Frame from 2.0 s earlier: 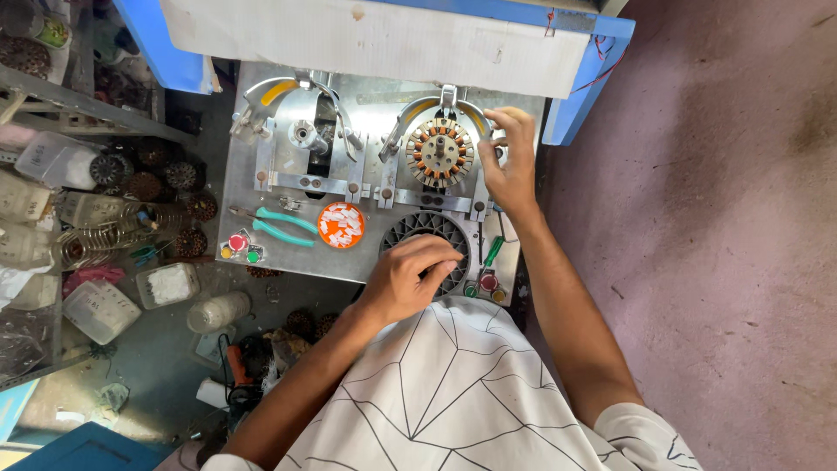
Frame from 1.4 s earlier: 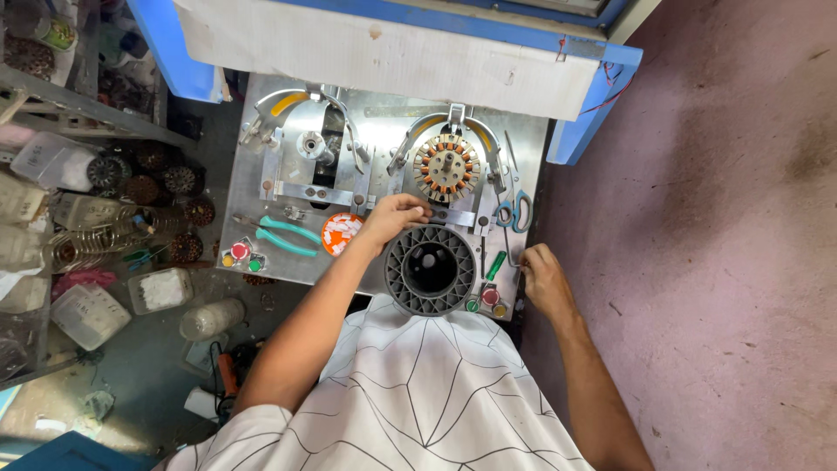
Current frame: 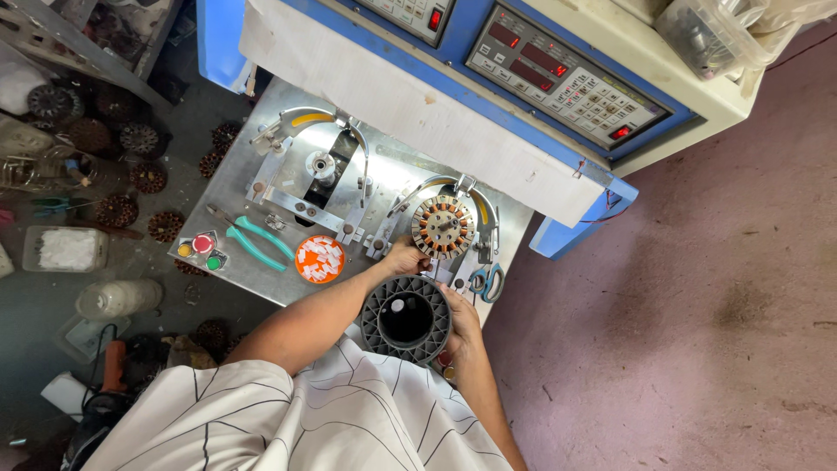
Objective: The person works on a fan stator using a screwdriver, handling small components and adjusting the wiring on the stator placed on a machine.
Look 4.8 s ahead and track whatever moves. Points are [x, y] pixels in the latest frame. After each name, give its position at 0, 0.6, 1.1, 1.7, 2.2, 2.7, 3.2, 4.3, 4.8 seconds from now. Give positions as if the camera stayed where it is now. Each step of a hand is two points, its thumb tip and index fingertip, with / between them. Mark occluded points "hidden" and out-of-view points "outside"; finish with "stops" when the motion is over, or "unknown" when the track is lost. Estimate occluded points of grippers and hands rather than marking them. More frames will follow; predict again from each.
copper-wound fan stator: [442, 226] [442, 226] [442, 226] [452, 231] [467, 268] [214, 206] [226, 160] [274, 97] [298, 101]
dark gray plastic spool: [405, 319] [405, 319] [405, 319] [405, 319] [405, 319] [425, 316] [437, 315] [404, 298] [383, 289]
black hex key: [449, 273] [452, 272] [482, 305] [464, 293] stops
left hand: [440, 250]/[439, 243] [438, 249]/[442, 241] [425, 250]/[416, 244] [465, 234]/[455, 229] [456, 254]/[451, 244] [223, 207]/[217, 199] [214, 151]/[211, 146] [266, 98]/[273, 86] [278, 169]/[278, 160]
right hand: [444, 288]/[434, 286] [462, 276]/[454, 281] [465, 316]/[469, 318] [455, 331]/[465, 320] [467, 326]/[476, 314] [453, 315]/[458, 309] [451, 307]/[457, 295] [501, 302]/[490, 320] [410, 297]/[431, 287]

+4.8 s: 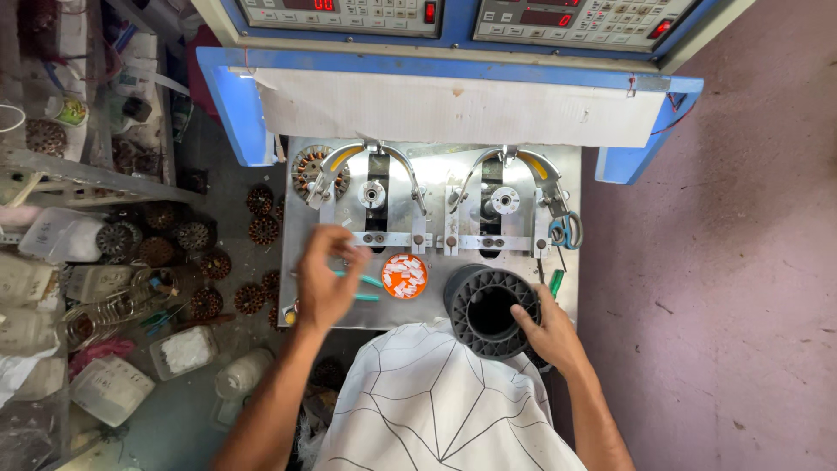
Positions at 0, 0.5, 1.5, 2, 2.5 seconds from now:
left hand: [363, 255]/[358, 247] [447, 339]/[448, 338] [524, 120]/[526, 106] [515, 121]/[516, 108] [509, 120]/[507, 106]
right hand: [516, 304]/[529, 285] [565, 162]/[560, 146] [541, 106]/[538, 93] [556, 106]/[552, 95] [534, 103]/[532, 93]

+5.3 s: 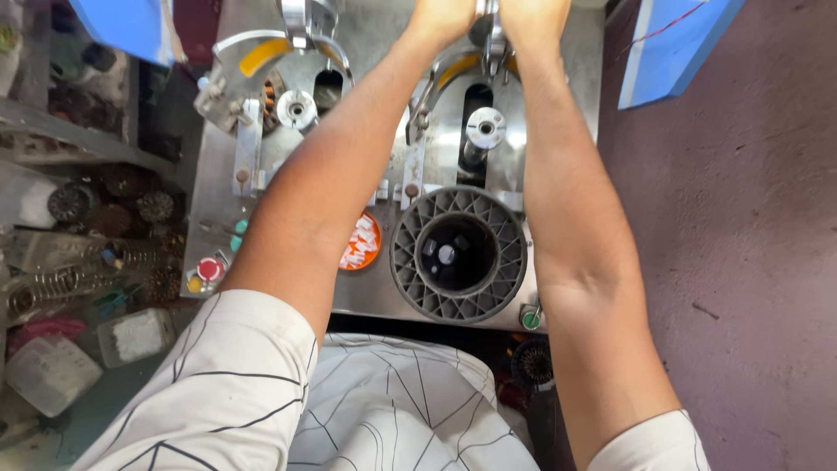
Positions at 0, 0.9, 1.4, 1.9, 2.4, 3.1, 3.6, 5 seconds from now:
dark gray plastic spool: [458, 254] [458, 254] [458, 254] [458, 254] [458, 254] [458, 254] [458, 254] [245, 209]
round steel winding head: [492, 29] hidden hidden hidden hidden hidden hidden [534, 189]
left hand: [478, 11]/[466, 11] outside [228, 239]/[227, 223] [193, 237]/[176, 206] [169, 235]/[142, 197] [313, 35]/outside outside outside/[58, 168]
right hand: outside outside [215, 254]/[208, 224] [207, 226]/[202, 217] [232, 238]/[223, 221] [413, 76]/[413, 62] outside [550, 162]/[523, 159]

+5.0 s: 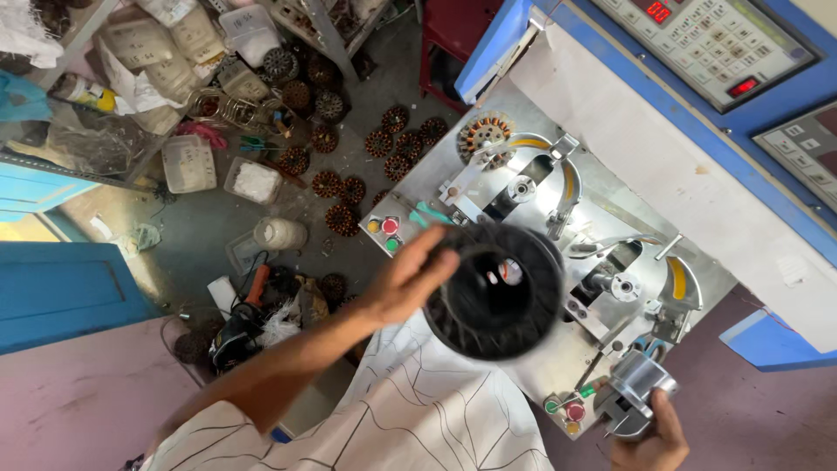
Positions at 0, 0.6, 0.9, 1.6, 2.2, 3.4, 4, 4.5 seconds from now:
dark gray plastic spool: [493, 290] [420, 143] [416, 135] [416, 115] stops
round steel winding head: [636, 391] [532, 379] [517, 356] [521, 327] [521, 327] [527, 344] [522, 337] [521, 327]
silver hex key: hidden [454, 292] [454, 292] [455, 284] [469, 332] hidden hidden [577, 354]
left hand: [448, 258]/[461, 244] [390, 117]/[397, 121] [387, 105]/[392, 105] [451, 275]/[462, 268] [503, 336]/[549, 321] [541, 358]/[572, 337] [532, 354]/[563, 340] [514, 357]/[550, 321]
right hand: [659, 394]/[640, 368] [552, 371]/[541, 367] [538, 345]/[517, 336] [463, 329]/[456, 329] [469, 362]/[476, 343] [542, 368]/[556, 351] [545, 375]/[552, 344] [595, 376]/[600, 358]

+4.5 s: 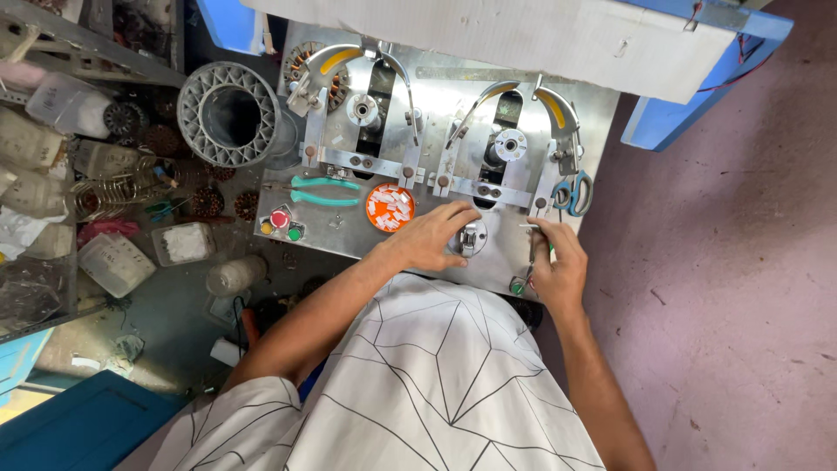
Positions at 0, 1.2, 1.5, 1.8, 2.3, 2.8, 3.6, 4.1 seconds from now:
silver hex key: [530, 226] [491, 250] [494, 249] [496, 249] [497, 250] [494, 239] [497, 250] [500, 244]
left hand: [466, 270]/[475, 218] [475, 274]/[481, 227] [474, 273]/[479, 226] [476, 277]/[479, 229] [481, 275]/[480, 228] [486, 275]/[485, 229] [486, 277]/[484, 232] [478, 282]/[489, 236]
right hand: [536, 240]/[529, 222] [492, 258]/[485, 247] [525, 230]/[523, 222] [508, 245]/[513, 241] [491, 250]/[488, 240] [497, 249]/[497, 239] [503, 251]/[502, 232] [512, 248]/[514, 240]

